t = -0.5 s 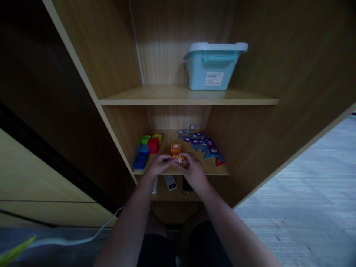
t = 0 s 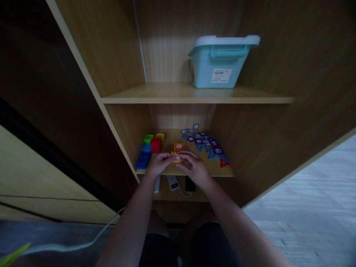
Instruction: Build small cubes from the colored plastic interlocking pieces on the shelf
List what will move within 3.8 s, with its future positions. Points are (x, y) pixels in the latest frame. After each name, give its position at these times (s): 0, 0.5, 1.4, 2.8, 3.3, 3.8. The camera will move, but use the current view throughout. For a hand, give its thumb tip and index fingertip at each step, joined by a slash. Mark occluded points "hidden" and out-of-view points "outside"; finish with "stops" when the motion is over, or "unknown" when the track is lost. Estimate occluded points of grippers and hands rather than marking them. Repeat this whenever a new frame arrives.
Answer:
stack of orange interlocking tiles: (179, 148) (179, 148) (179, 148) (179, 151) (178, 151) (165, 154)
orange square tile: (176, 158) (179, 144) (179, 145) (179, 145) (178, 146) (165, 149)
left hand: (176, 157)/(173, 162) (173, 151)/(170, 152) (175, 152)/(173, 150) (175, 155)/(174, 154) (177, 164)/(172, 170) (186, 262)/(182, 262)
right hand: (178, 166)/(177, 158) (182, 149)/(185, 142) (182, 150)/(186, 143) (179, 160)/(183, 146) (178, 159)/(181, 147) (166, 163)/(169, 149)

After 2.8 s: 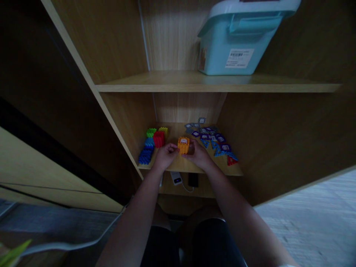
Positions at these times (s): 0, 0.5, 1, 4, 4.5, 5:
stack of orange interlocking tiles: (184, 146) (182, 146) (168, 149) (156, 147) stops
orange square tile: (184, 140) (182, 140) (168, 144) (155, 142) stops
purple square tile: (204, 136) (204, 136) (204, 136) hidden (189, 143) (188, 144)
left hand: (179, 150)/(177, 149) (181, 161)/(176, 166) (188, 258)/(184, 257) unknown
right hand: (183, 156)/(187, 141) (182, 155)/(185, 142) (169, 158)/(173, 144) (196, 146)/(197, 141) (192, 148)/(189, 141) (189, 144)/(192, 135)

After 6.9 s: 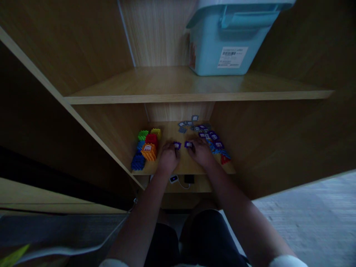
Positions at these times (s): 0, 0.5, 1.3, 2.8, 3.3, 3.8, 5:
purple square tile: (177, 145) (180, 147) (184, 151) stops
right hand: (189, 148)/(188, 143) (188, 146)/(189, 140) (184, 152)/(184, 147) (184, 151)/(185, 143) (183, 152)/(184, 145) (183, 153)/(184, 150) (183, 153)/(184, 148)

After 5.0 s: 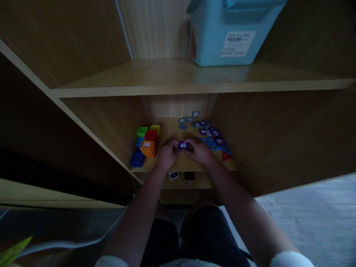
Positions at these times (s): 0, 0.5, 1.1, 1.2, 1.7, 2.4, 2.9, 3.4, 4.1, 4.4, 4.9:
purple square tile: (215, 133) (215, 133) (215, 133) (215, 133) (215, 133) hidden hidden hidden (179, 139) (180, 141) (180, 142)
left hand: (177, 150)/(179, 146) (177, 148)/(179, 145) (176, 147)/(179, 145) (176, 147)/(179, 145) (176, 146)/(178, 145) (175, 147)/(177, 143) (175, 147)/(177, 144) (175, 147)/(177, 143) (175, 143)/(174, 136) stops
right hand: (183, 150)/(184, 145) (183, 150)/(183, 146) (183, 150)/(184, 145) (183, 150)/(184, 145) (188, 141)/(191, 137) (200, 138)/(206, 136) (199, 138)/(208, 134) (201, 136)/(206, 130) (184, 148)/(180, 146) stops

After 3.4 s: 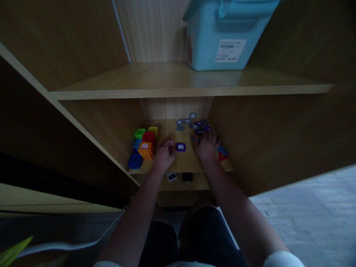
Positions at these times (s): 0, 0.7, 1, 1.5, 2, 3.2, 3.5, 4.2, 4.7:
left hand: (173, 148)/(174, 145) (173, 145)/(172, 138) (174, 145)/(173, 138) (176, 146)/(173, 140) (176, 145)/(171, 137) (171, 147)/(173, 145) (174, 151)/(175, 146) stops
right hand: (198, 137)/(203, 132) (182, 149)/(178, 147) (181, 149)/(180, 144) (181, 151)/(180, 147) (181, 150)/(182, 145) (184, 151)/(186, 145) stops

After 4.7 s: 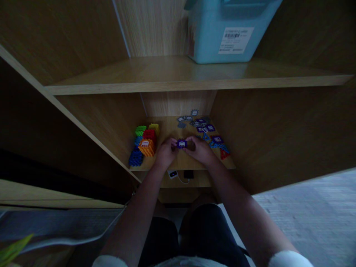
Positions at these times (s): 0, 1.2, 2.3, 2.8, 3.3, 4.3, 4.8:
purple square tile: (217, 139) hidden (179, 141) (177, 145) (181, 140) stops
left hand: (176, 149)/(177, 143) (174, 148)/(176, 143) (177, 143)/(177, 140) (174, 142)/(178, 139) (170, 139)/(170, 135) (175, 147)/(176, 142) (176, 148)/(176, 142)
right hand: (184, 148)/(185, 141) (207, 139)/(208, 135) (185, 146)/(182, 144) (181, 151)/(178, 147) (184, 145)/(186, 142) stops

